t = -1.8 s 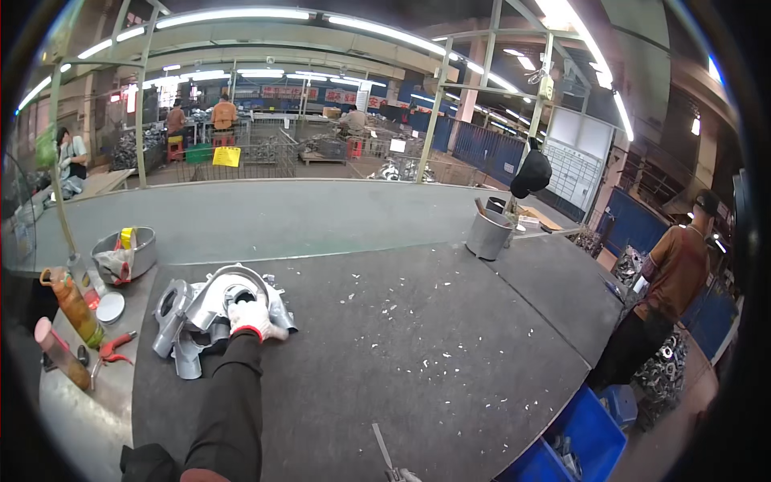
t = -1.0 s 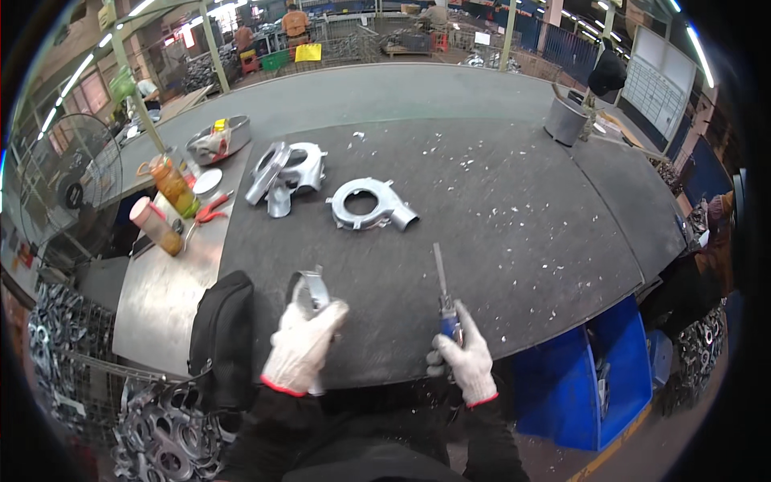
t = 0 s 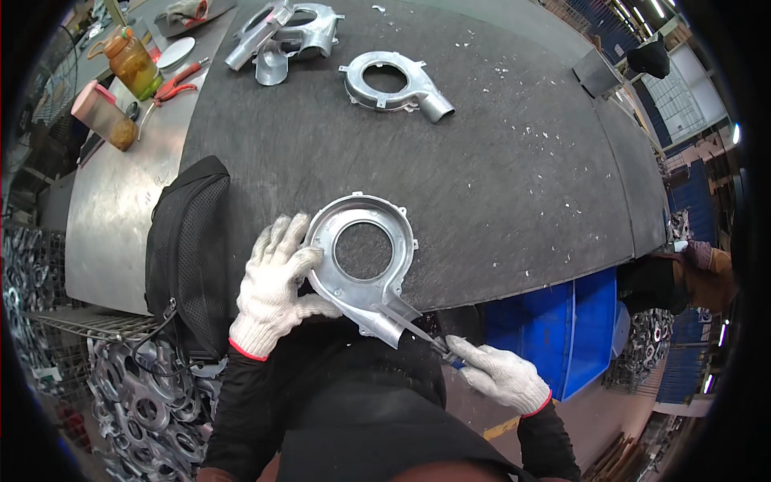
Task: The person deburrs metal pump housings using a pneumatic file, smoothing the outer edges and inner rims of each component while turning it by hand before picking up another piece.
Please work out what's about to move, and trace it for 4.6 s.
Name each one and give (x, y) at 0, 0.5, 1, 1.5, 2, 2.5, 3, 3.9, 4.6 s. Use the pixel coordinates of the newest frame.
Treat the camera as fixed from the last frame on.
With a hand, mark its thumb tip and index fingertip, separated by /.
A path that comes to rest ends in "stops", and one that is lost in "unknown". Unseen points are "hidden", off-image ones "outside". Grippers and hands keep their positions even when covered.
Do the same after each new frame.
pneumatic file with blue grip: (442, 348) (435, 352) (429, 349) (430, 356) (438, 349) (432, 339) (421, 333) (406, 329) (397, 306)
silver metal pump housing: (363, 255) (358, 258) (345, 267) (345, 271) (340, 272) (343, 270) (342, 270) (358, 273) (362, 277)
left hand: (339, 312)/(314, 258) (340, 318)/(310, 269) (348, 339)/(306, 305) (341, 335)/(311, 296) (196, 288)/(249, 234) (329, 336)/(305, 264) (320, 323)/(280, 250) (327, 326)/(306, 260) (325, 330)/(315, 292)
right hand: (460, 377)/(453, 336) (455, 383)/(446, 340) (446, 381)/(447, 334) (448, 384)/(445, 339) (467, 376)/(449, 330) (467, 362)/(442, 322) (457, 354)/(428, 319) (435, 355)/(408, 313) (422, 337)/(407, 286)

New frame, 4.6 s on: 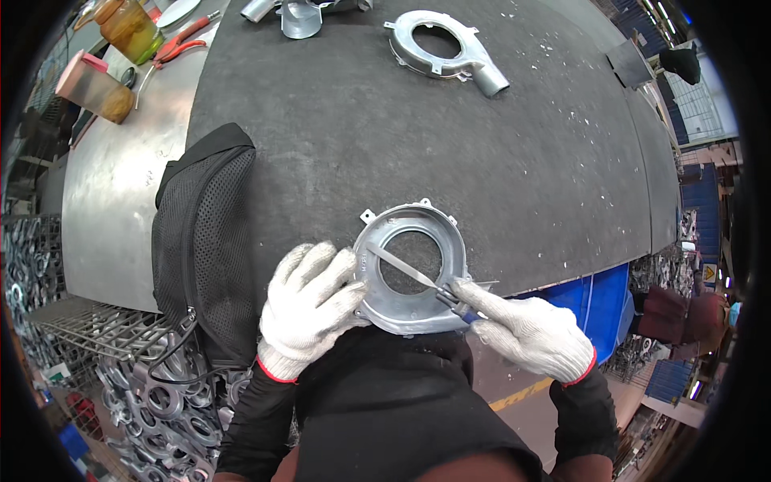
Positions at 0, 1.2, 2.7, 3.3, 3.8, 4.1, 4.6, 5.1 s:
pneumatic file with blue grip: (449, 300) (463, 283) (547, 287) (526, 229) (446, 287) (435, 318) (506, 260) (439, 305)
silver metal pump housing: (411, 266) (412, 264) (473, 162) (449, 164) (451, 189) (507, 220) (375, 213) (347, 226)
left hand: (367, 324)/(359, 285) (421, 329)/(449, 316) (496, 167)/(485, 140) (509, 152)/(484, 119) (507, 166)/(487, 106) (486, 260)/(510, 143) (355, 270)/(329, 220) (331, 281)/(294, 246)
right hand: (475, 334)/(460, 278) (489, 321)/(482, 272) (540, 336)/(554, 273) (528, 267)/(530, 223) (480, 304)/(444, 271) (467, 340)/(434, 295) (514, 300)/(508, 265) (466, 327)/(439, 288)

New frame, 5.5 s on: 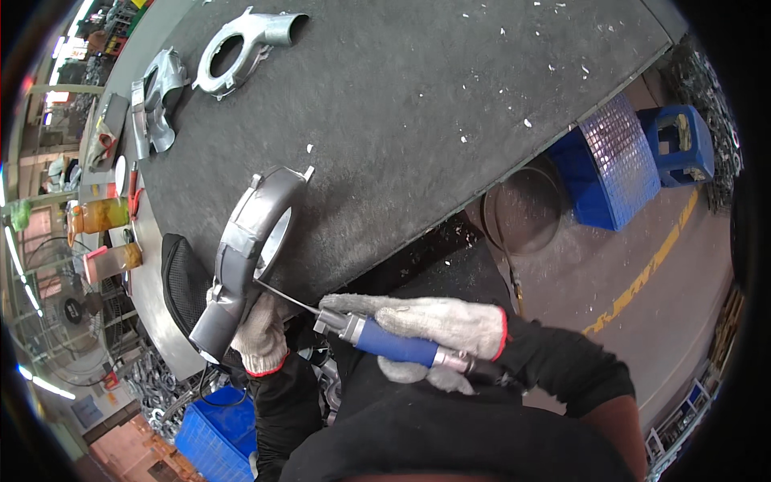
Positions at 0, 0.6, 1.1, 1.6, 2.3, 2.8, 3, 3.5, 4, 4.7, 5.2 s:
pneumatic file with blue grip: (340, 324) (422, 266) (380, 288) (387, 275) (378, 328) (396, 338) (375, 297) (363, 278) (361, 211) (379, 306) (385, 312)
silver metal pump housing: (253, 247) (198, 258) (241, 271) (274, 259) (283, 266) (265, 271) (261, 269) (253, 254) (231, 259) (269, 269) (288, 279)
left hand: (272, 291)/(231, 272) (155, 314)/(226, 217) (215, 289)/(278, 280) (257, 298)/(293, 271) (270, 306)/(296, 272) (272, 310)/(295, 299) (271, 315)/(274, 282) (279, 345)/(287, 266) (259, 355)/(274, 251) (299, 353)/(295, 315) (313, 366)/(303, 313)
right hand: (384, 312)/(342, 303) (457, 337)/(431, 230) (430, 337)/(365, 263) (436, 335)/(372, 220) (426, 378)/(358, 270) (435, 377)/(381, 281) (430, 334)/(350, 295) (414, 322)/(348, 242) (434, 282)/(349, 191) (419, 341)/(361, 273) (428, 342)/(362, 280)

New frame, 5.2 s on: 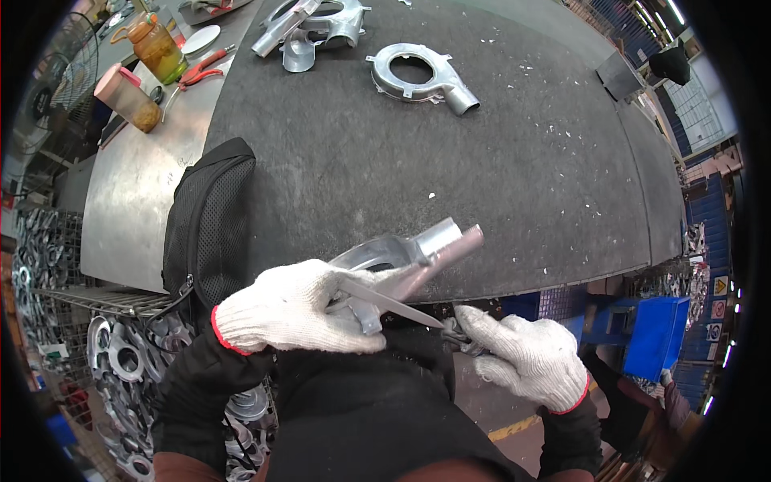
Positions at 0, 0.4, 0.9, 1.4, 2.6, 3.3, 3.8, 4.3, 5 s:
pneumatic file with blue grip: (458, 333) (461, 358) (462, 393) (461, 390) (433, 366) (437, 386) (432, 373) (457, 361) (462, 342)
silver metal pump housing: (385, 272) (377, 297) (364, 316) (367, 314) (385, 265) (381, 294) (381, 263) (397, 263) (379, 268)
left hand: (375, 355)/(361, 306) (364, 364)/(375, 316) (341, 370)/(402, 356) (344, 364)/(408, 348) (373, 366)/(360, 315) (363, 395)/(363, 314) (403, 378)/(399, 297) (425, 378)/(408, 288) (384, 343)/(380, 303)
right hand: (471, 364)/(462, 304) (481, 380)/(466, 325) (483, 392)/(465, 378) (485, 392)/(478, 377) (438, 395)/(439, 338) (459, 392)/(426, 364) (439, 399)/(434, 346) (459, 389)/(463, 334) (466, 383)/(477, 313)

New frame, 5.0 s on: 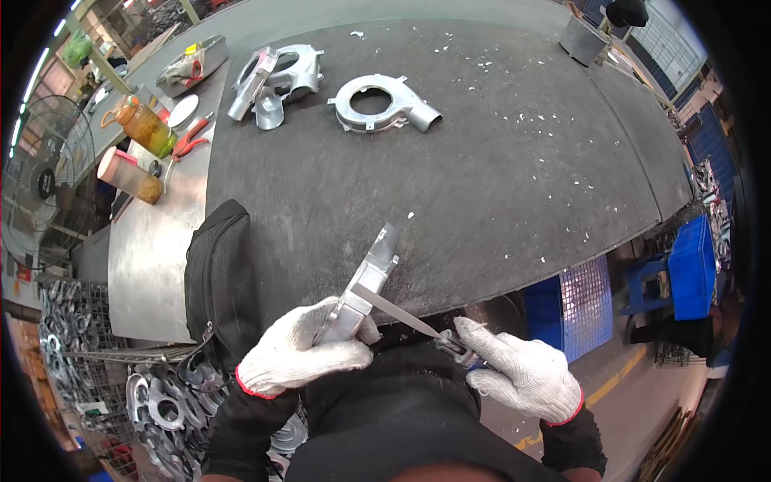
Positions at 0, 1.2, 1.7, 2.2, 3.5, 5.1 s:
pneumatic file with blue grip: (454, 346) (438, 346) (451, 368) (463, 334) (537, 304) (478, 395)
silver metal pump housing: (360, 292) (366, 294) (377, 301) (384, 290) (368, 246) (390, 329)
left hand: (372, 356)/(370, 322) (363, 346)/(366, 329) (369, 360)/(373, 349) (397, 365)/(390, 332) (394, 287)/(391, 222) (378, 392)/(420, 361)
right hand: (465, 385)/(463, 317) (458, 380)/(439, 323) (477, 367)/(439, 346) (471, 371)/(460, 321) (525, 343)/(548, 274) (499, 399)/(469, 378)

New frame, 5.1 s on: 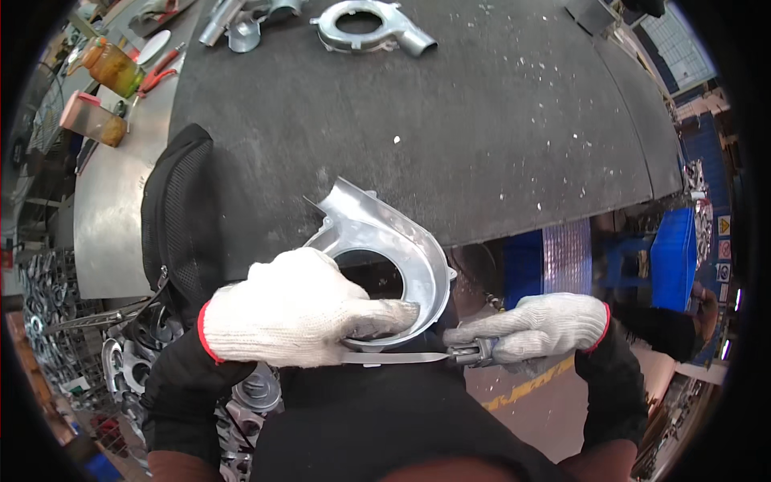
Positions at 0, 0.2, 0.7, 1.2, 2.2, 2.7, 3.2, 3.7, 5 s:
pneumatic file with blue grip: (471, 353) (480, 362) (490, 364) (497, 354) (418, 321) (432, 286) (459, 285) (439, 299) (449, 285)
silver metal pump housing: (373, 270) (377, 272) (379, 273) (369, 243) (315, 180) (316, 177) (350, 208) (346, 229) (334, 246)
left hand: (358, 347)/(408, 310) (355, 352)/(407, 313) (362, 344)/(418, 308) (369, 361)/(393, 271) (404, 328)/(343, 193) (396, 274)/(363, 193) (358, 280)/(342, 246) (365, 309)/(340, 276) (366, 309)/(351, 262)
right hand: (496, 360)/(460, 333) (500, 364)/(459, 342) (517, 364)/(474, 340) (511, 370)/(476, 324) (427, 355)/(418, 281) (436, 326)/(439, 241) (467, 332)/(473, 247) (456, 347)/(445, 276) (467, 322)/(458, 244)

